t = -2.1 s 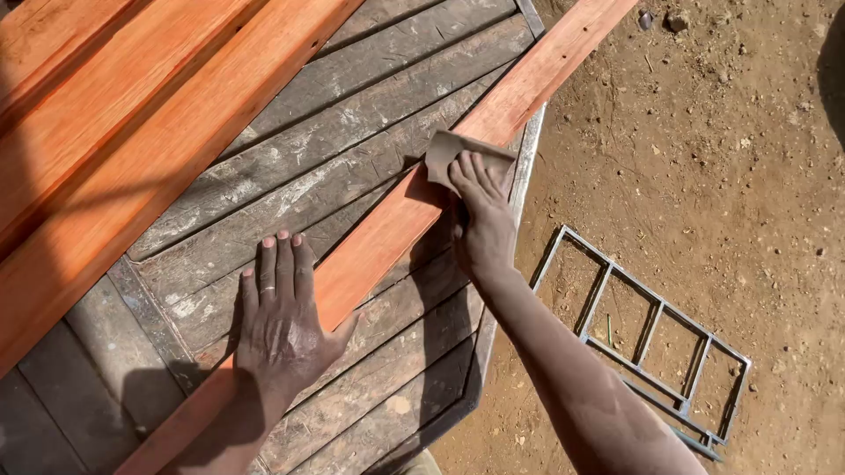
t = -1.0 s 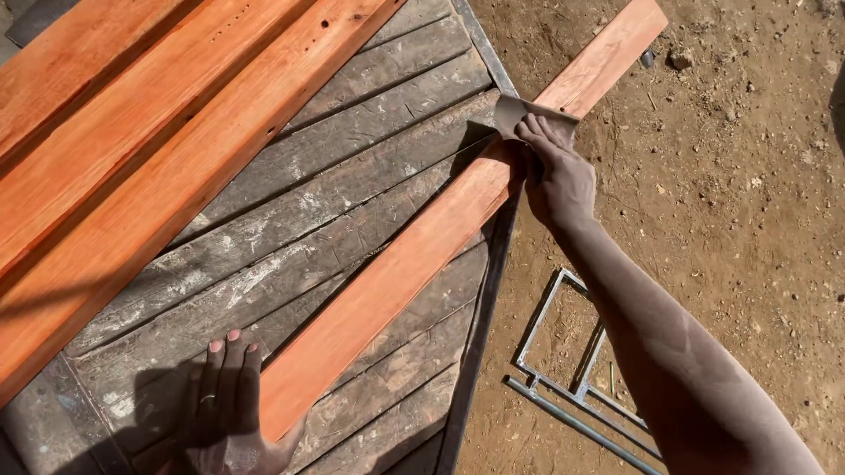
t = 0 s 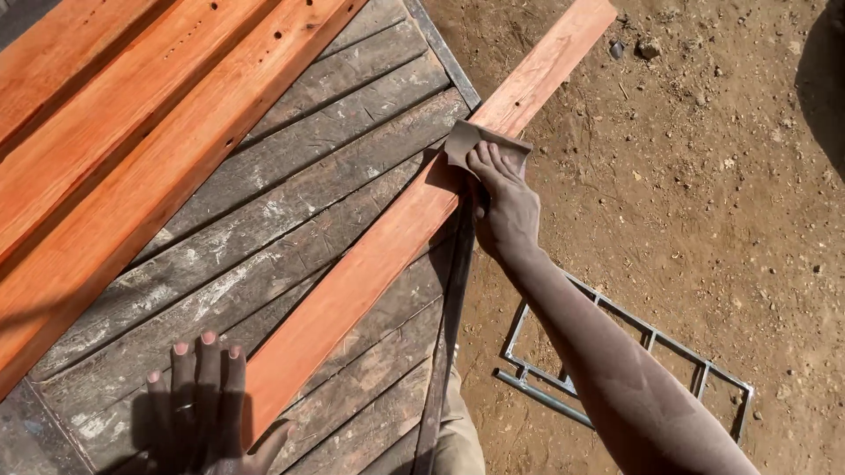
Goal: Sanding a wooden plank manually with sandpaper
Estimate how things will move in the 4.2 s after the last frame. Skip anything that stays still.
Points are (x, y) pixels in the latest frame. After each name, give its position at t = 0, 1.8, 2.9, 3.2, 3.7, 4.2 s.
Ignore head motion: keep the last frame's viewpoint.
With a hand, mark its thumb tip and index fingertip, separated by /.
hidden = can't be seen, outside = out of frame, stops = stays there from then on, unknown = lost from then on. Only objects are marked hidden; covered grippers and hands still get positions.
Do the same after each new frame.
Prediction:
narrow orange wooden plank: (275, 376) (411, 210) (337, 377) (314, 442) (224, 467) outside
folded brown sandpaper sheet: (486, 150) (519, 90) (659, 283) (676, 345) (789, 411) (614, 441)
left hand: (286, 420)/(234, 348) (462, 273)/(478, 227) (487, 273)/(451, 229) (467, 297)/(466, 260) (361, 361)/(322, 297) (268, 414)/(256, 323)
right hand: (482, 199)/(469, 149) (526, 114)/(508, 94) (683, 282)/(635, 282) (656, 333)/(688, 345) (773, 383)/(722, 384) (606, 423)/(632, 430)

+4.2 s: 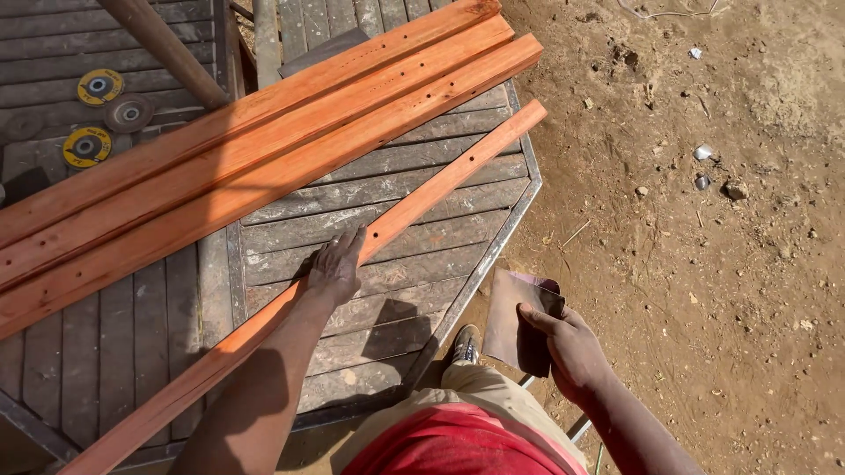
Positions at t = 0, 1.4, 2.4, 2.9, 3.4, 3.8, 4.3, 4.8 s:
narrow orange wooden plank: (264, 323) (247, 339) (365, 245) stops
folded brown sandpaper sheet: (523, 321) (496, 307) (538, 134) (483, 178) (492, 158) (504, 163) (505, 167) (548, 129)
left hand: (346, 278)/(362, 226) (417, 343)/(412, 316) (399, 239)/(399, 205) (410, 248)/(403, 206) (415, 245)/(402, 215) (410, 248)/(402, 213) (407, 248)/(401, 209) (411, 242)/(402, 206)
right hand: (522, 309)/(534, 318) (495, 292)/(488, 297) (521, 166)/(522, 139) (491, 184)/(487, 157) (498, 176)/(491, 152) (510, 185)/(503, 154) (497, 200)/(492, 161) (532, 172)/(536, 130)

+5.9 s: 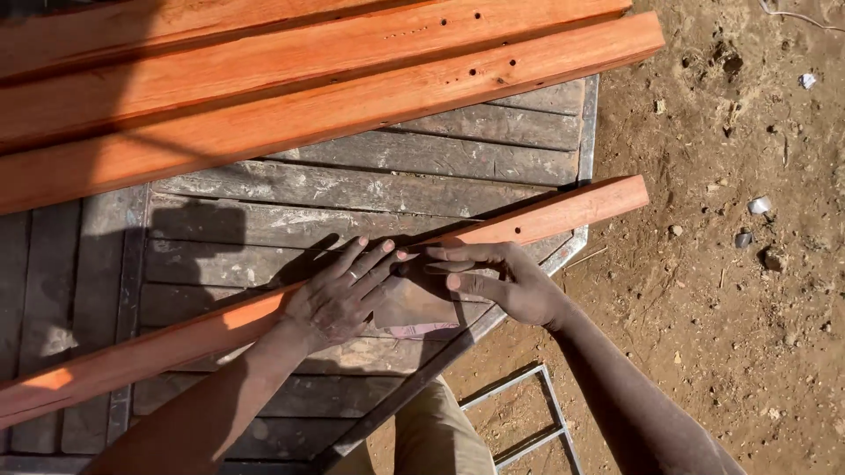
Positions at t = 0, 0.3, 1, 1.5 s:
narrow orange wooden plank: (218, 330) (169, 348) (140, 371) (124, 355)
folded brown sandpaper sheet: (416, 298) (449, 283) (263, 333) (136, 386)
left hand: (373, 295)/(402, 272) (442, 296)/(447, 279) (292, 345)/(262, 311) (184, 395)/(144, 375)
right hand: (443, 274)/(429, 246) (487, 187)/(490, 178) (423, 213)/(456, 222) (429, 202)/(462, 212)

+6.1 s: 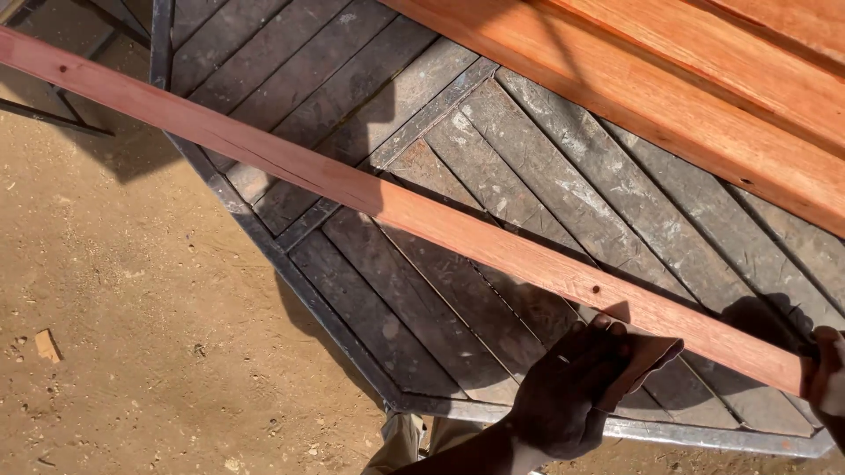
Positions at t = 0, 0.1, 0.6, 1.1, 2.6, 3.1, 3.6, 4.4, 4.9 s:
narrow orange wooden plank: (323, 177) (321, 172) (309, 178) (352, 204) hidden hidden (414, 219) (672, 343) (668, 336)
folded brown sandpaper sheet: (634, 356) (551, 329) (549, 350) (452, 251) (828, 389) (758, 360) (621, 325) outside (321, 192)
left hand: (610, 390)/(642, 345) (539, 336)/(537, 338) (479, 314)/(481, 311) (364, 147)/(340, 128) unknown
right hand: (806, 349)/(810, 334) (815, 319)/(811, 334) (584, 331)/(612, 389) (417, 246)/(462, 218) (757, 393)/(809, 351) (719, 388)/(728, 333) (579, 337)/(610, 294) outside (275, 206)/(298, 158)

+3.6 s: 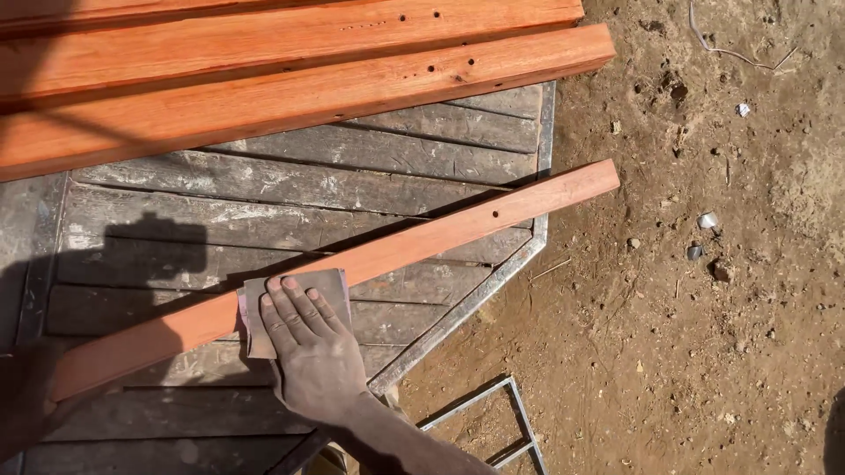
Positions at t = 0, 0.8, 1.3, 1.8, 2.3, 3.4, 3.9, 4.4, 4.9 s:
narrow orange wooden plank: (119, 354) (339, 290) (353, 279) (383, 267) (409, 264) (313, 302) (190, 362) (244, 331) (155, 360)
folded brown sandpaper sheet: (294, 311) (573, 198) outside (133, 350) (209, 343) (123, 338) outside outside outside
left hand: (96, 375)/(58, 337) outside outside outside outside outside outside outside outside
right hand: (259, 355)/(264, 298) (569, 227)/(546, 215) outside (103, 382)/(88, 332) (188, 374)/(205, 331) (85, 361)/(91, 318) outside (142, 284)/(174, 282) (53, 357)/(113, 312)

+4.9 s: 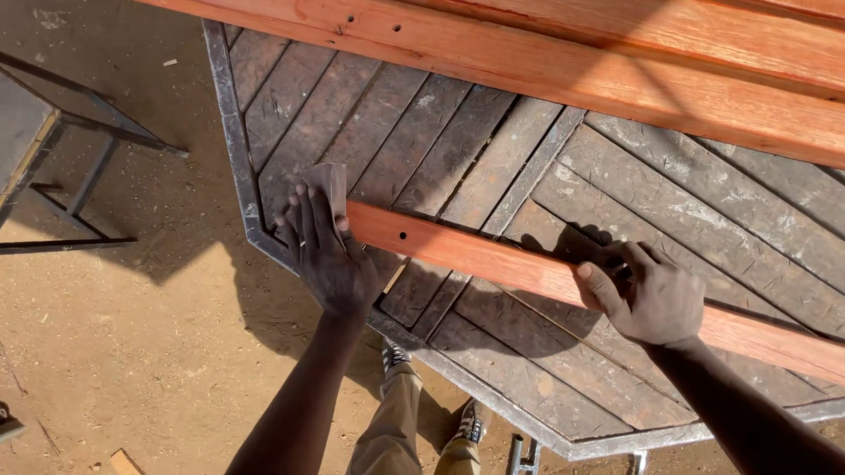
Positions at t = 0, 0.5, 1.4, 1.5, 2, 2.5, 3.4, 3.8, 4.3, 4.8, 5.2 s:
narrow orange wooden plank: (759, 340) (789, 358) (813, 365) (813, 373) (796, 367) (784, 359) (797, 354) (815, 365) (816, 360) (826, 368) (809, 363)
folded brown sandpaper sheet: (321, 198) (385, 212) (541, 283) (382, 220) (361, 221) (444, 236) (575, 291) (394, 203) (391, 192) (385, 173) (392, 220)
left hand: (339, 225)/(315, 188) (400, 238)/(391, 201) (536, 301)/(546, 281) (387, 237)/(383, 222) (371, 250)/(362, 215) (434, 252)/(449, 232) (580, 327)/(580, 290) (390, 232)/(390, 203) (389, 225)/(384, 187) (377, 188)/(383, 168) (442, 253)/(396, 221)
right hand: (584, 272)/(607, 252) (602, 312)/(621, 272) (605, 320)/(626, 270) (605, 318)/(621, 264) (610, 320)/(629, 261) (611, 315)/(626, 257) (605, 310)/(624, 239) (608, 304)/(634, 244) stops

